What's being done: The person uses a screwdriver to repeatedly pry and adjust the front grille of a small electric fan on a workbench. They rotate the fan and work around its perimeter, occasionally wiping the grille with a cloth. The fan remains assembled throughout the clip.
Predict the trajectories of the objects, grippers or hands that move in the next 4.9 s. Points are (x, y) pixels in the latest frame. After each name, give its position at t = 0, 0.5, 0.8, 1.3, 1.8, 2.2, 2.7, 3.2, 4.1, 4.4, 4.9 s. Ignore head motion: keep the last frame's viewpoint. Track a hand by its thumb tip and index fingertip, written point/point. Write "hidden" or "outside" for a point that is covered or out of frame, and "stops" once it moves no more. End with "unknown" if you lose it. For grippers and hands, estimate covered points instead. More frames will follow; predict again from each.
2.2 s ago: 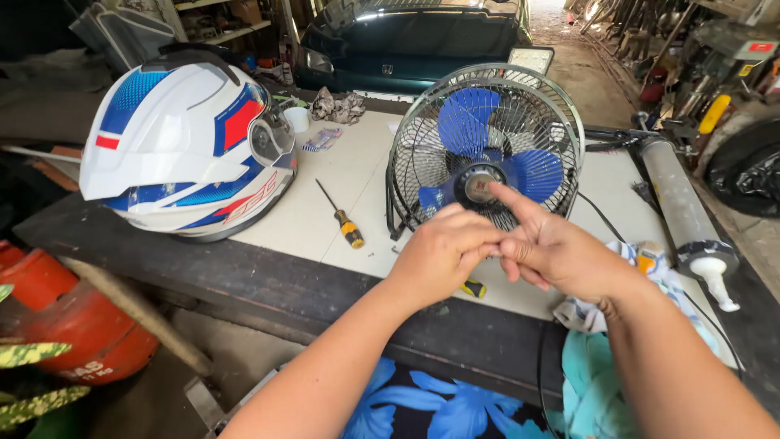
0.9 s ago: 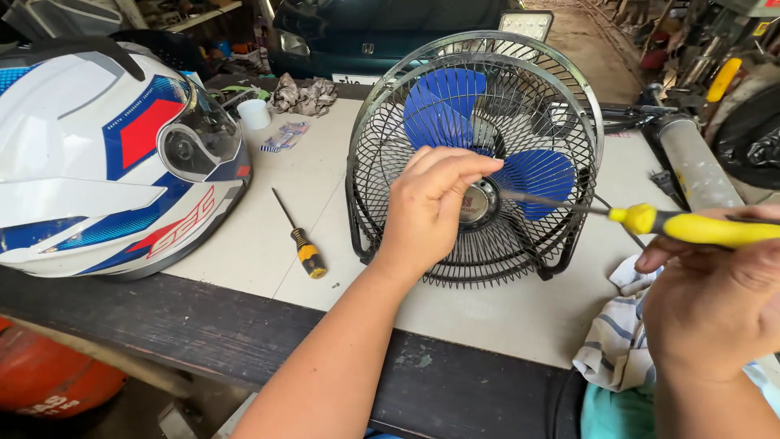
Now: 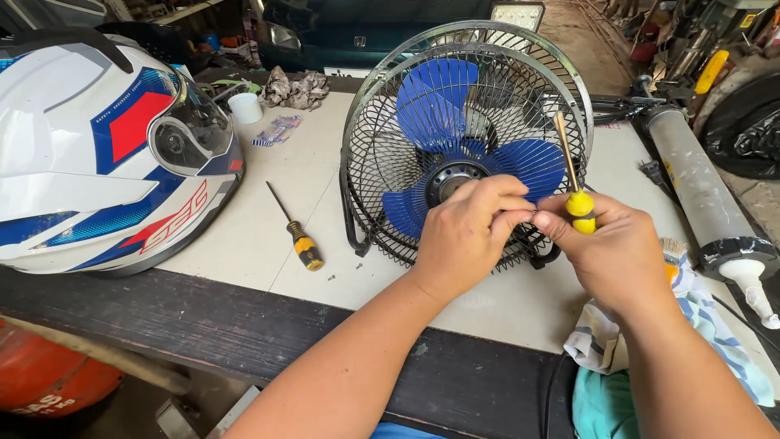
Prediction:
yellow-handled screwdriver: (578, 201) (571, 202) (629, 193) (633, 193) (664, 167) (667, 162) (661, 164) (657, 168) (663, 108) (647, 90) (637, 73)
left hand: (527, 208)/(520, 186) (531, 224)/(528, 195) (419, 140)/(397, 111) (367, 154)/(347, 129) (369, 149)/(341, 120) (383, 150)/(346, 123) (391, 148)/(349, 124) (403, 151)/(352, 126) (418, 158)/(353, 127) (419, 159)/(350, 127) (421, 165)/(349, 128)
right hand: (539, 217)/(541, 210) (531, 218)/(524, 224) (577, 192)/(580, 196) (590, 179)/(587, 177) (611, 151)/(608, 153) (612, 152)/(606, 157) (609, 152)/(608, 159) (608, 154)/(605, 158) (616, 94)/(618, 96) (592, 83)/(599, 79) (586, 84)/(595, 79)

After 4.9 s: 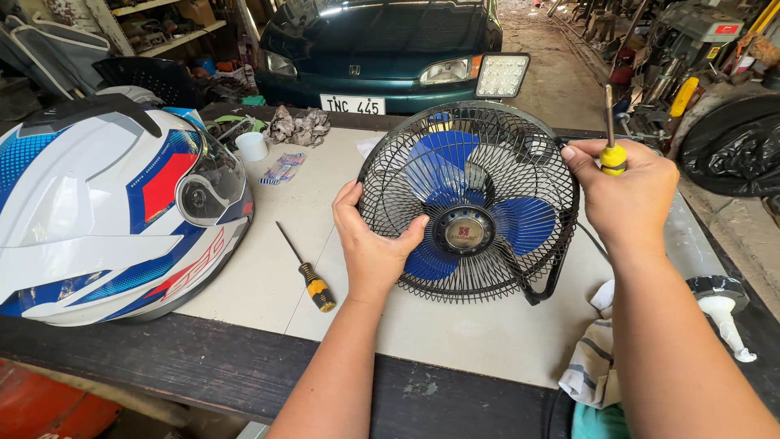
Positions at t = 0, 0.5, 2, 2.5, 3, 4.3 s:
yellow-handled screwdriver: (613, 152) (605, 142) (607, 124) (603, 124) (607, 121) (598, 128)
small fan with blue blades: (467, 200) (466, 200) (469, 199) (471, 198) (483, 191) (480, 197)

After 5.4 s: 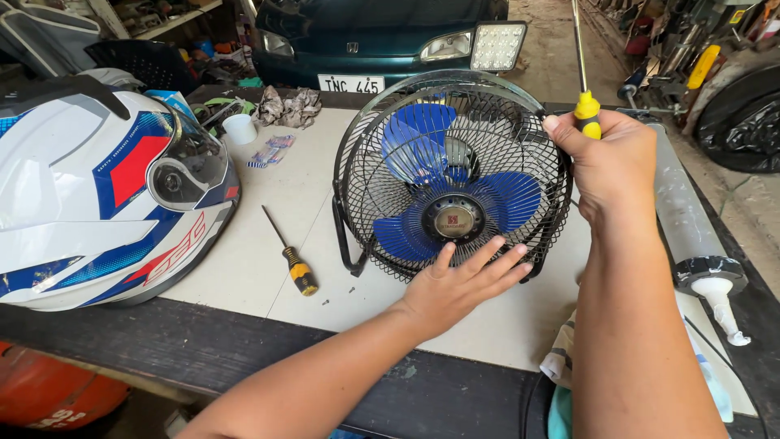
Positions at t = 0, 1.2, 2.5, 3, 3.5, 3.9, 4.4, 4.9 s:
yellow-handled screwdriver: (586, 104) (582, 102) (588, 120) (604, 111) (601, 114) (611, 108) (598, 113) (590, 133)
black wire front fan grille: (456, 201) (453, 207) (450, 205) (460, 211) (453, 215) (460, 206) (464, 210) (463, 226)
left hand: (491, 280)/(531, 260) (503, 316)/(527, 307) (513, 100)/(499, 93) (558, 122)/(539, 119) (543, 128)/(539, 124) (543, 107)/(536, 109) (544, 110)/(538, 109) (570, 144)/(553, 111)
right hand: (547, 124)/(556, 125) (543, 129)/(557, 115) (560, 137)/(566, 133) (562, 137)/(568, 130) (560, 136)/(562, 128) (576, 123)/(576, 121) (568, 133)/(568, 119) (560, 150)/(556, 141)

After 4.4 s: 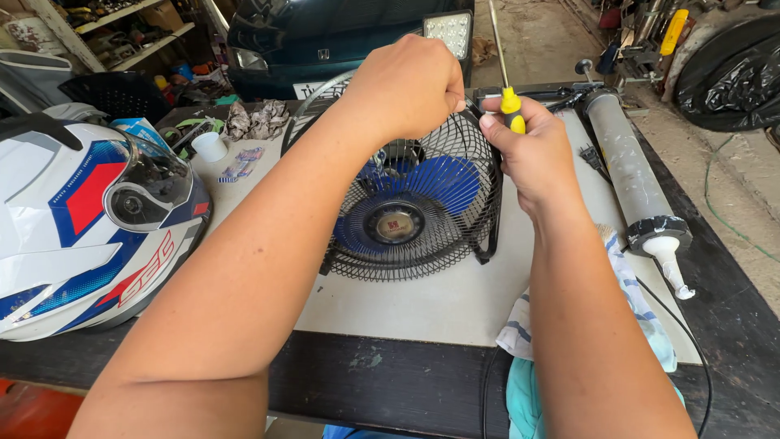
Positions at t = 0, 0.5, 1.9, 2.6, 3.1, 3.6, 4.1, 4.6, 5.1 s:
yellow-handled screwdriver: (509, 100) (496, 120) (479, 110) (483, 108) (478, 109) (508, 106) (575, 69) (521, 83) (521, 86)
black wire front fan grille: (397, 205) (392, 220) (382, 212) (382, 209) (382, 210) (379, 196) (420, 176) (396, 203) (384, 190)
teal and white striped cloths: (523, 362) (523, 362) (515, 390) (471, 381) (394, 317) (401, 357) (415, 320) (417, 327) (417, 327)
orange-handled paintbrush: hidden hidden (532, 265) (499, 271) (506, 319) stops
left hand: (453, 102)/(449, 102) (471, 132)/(448, 103) (477, 298)/(488, 293) (460, 412)/(475, 363) (345, 263)/(359, 242) (405, 412)/(391, 360) (398, 338)/(396, 315) (441, 139)/(421, 74) (446, 87)/(427, 81)
right hand: (484, 122)/(485, 109) (471, 139)/(469, 130) (455, 138)/(458, 134) (454, 128)/(455, 124) (450, 132)/(451, 131) (475, 127)/(483, 125) (540, 85)/(551, 86) (486, 96)/(489, 97) (485, 96)/(485, 98)

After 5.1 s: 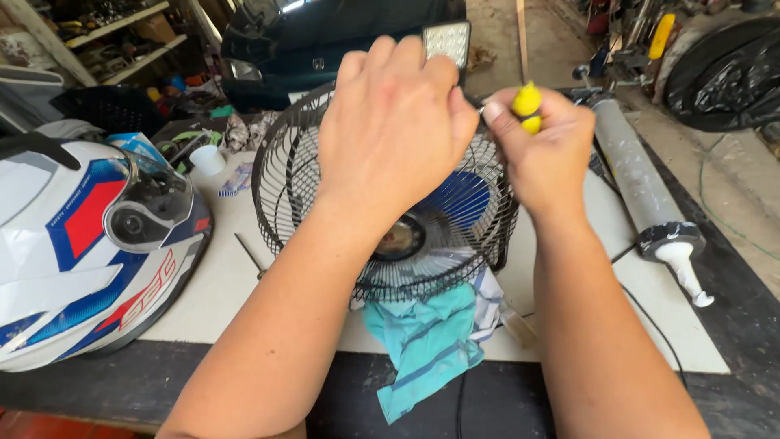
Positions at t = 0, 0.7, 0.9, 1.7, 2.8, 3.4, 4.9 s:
yellow-handled screwdriver: (526, 99) (511, 109) (510, 110) (503, 117) (509, 115) (538, 107) (536, 104)
black wire front fan grille: (390, 207) (398, 218) (397, 218) (398, 234) (399, 240) (395, 219) (387, 215)
left hand: (454, 104)/(433, 97) (458, 115)/(461, 115) (464, 118)/(465, 119) (451, 125)/(483, 106) (453, 112)/(445, 98) (505, 103)/(481, 106) (492, 109)/(469, 105)
right hand: (490, 109)/(490, 111) (482, 117)/(480, 121) (479, 120)/(478, 124) (468, 133)/(488, 136) (481, 137)/(487, 139) (494, 108)/(497, 122) (495, 120)/(498, 134)

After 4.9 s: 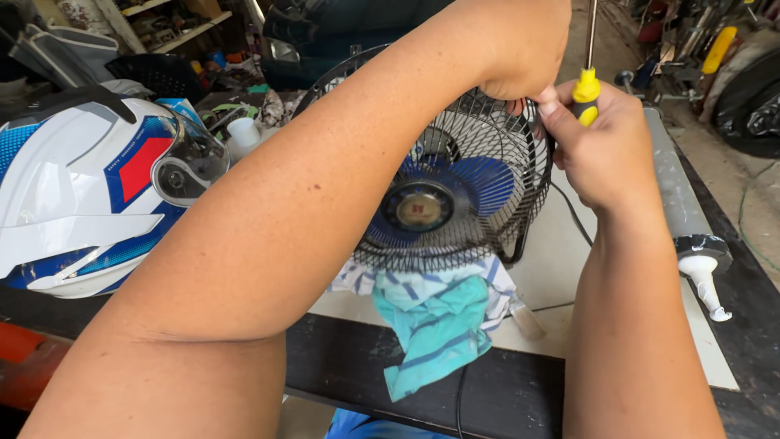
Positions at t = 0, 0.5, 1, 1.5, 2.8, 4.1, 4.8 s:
yellow-handled screwdriver: (586, 85) (552, 90) (557, 88) (553, 90) (544, 99) (562, 87) (555, 87)
black wire front fan grille: (422, 185) (418, 181) (417, 174) (414, 175) (416, 177) (418, 164) (416, 170)
left hand: (539, 90)/(516, 84) (514, 77)/(512, 78) (515, 98)/(505, 79) (490, 151)/(504, 77) (502, 72)/(504, 75) (395, 142)/(372, 56) (395, 147)/(371, 59)
right hand: (542, 99)/(542, 114) (522, 106)/(528, 111) (526, 99)/(532, 102) (523, 99)/(532, 102) (521, 98)/(527, 99) (529, 96)/(533, 100) (527, 97)/(534, 100)

